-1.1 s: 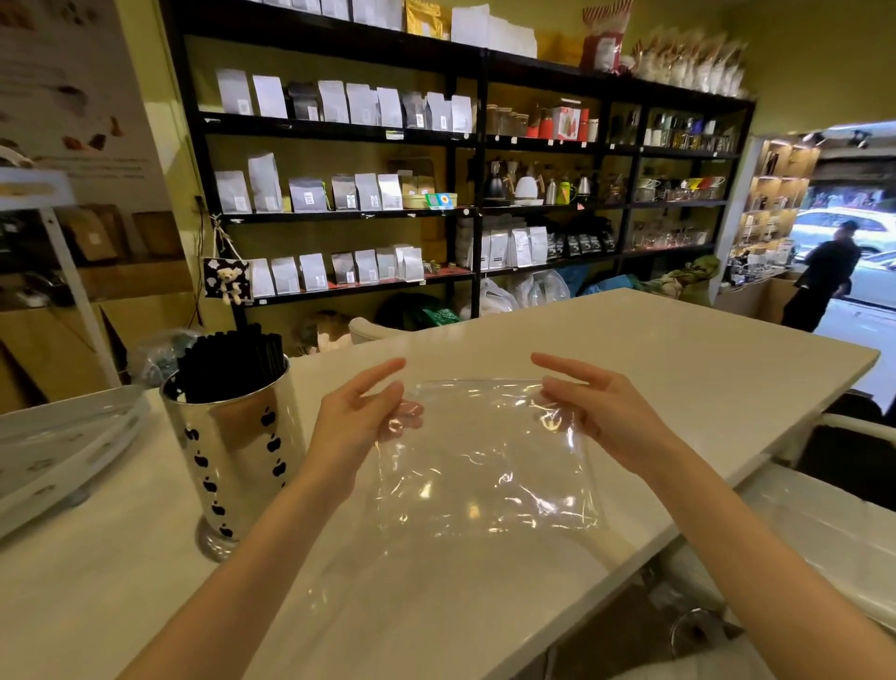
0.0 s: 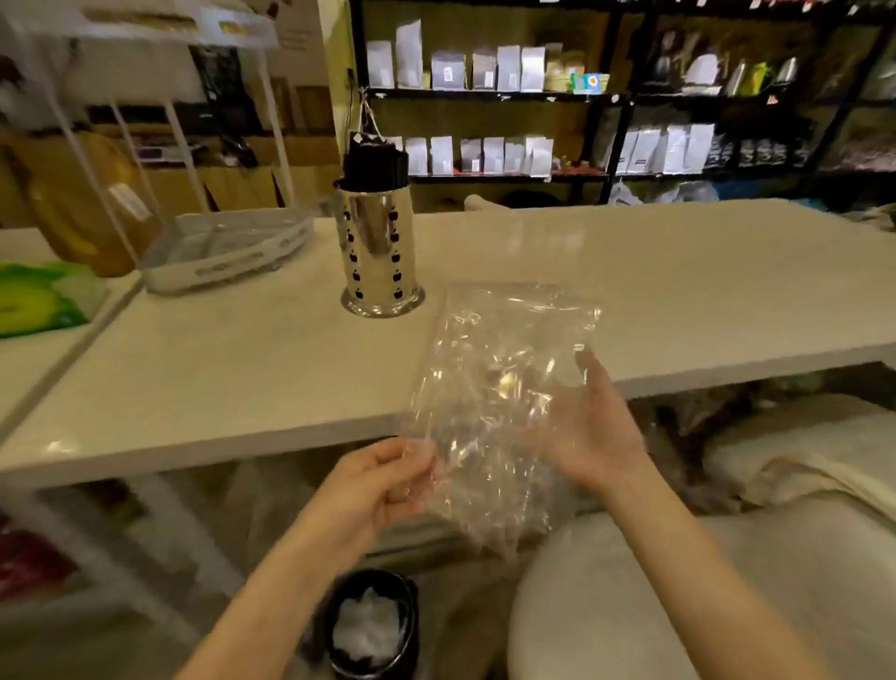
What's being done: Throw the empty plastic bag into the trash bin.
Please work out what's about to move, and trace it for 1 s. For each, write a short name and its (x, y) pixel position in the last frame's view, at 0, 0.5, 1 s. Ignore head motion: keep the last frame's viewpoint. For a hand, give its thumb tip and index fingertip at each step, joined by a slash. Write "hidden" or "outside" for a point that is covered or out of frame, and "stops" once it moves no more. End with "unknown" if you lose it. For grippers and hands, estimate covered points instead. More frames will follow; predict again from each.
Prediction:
clear empty plastic bag: (501, 409) (378, 653) (360, 660)
left hand: (435, 464)/(445, 459) outside outside
right hand: (564, 344)/(490, 370) outside/(416, 645) (382, 667)/(396, 639)

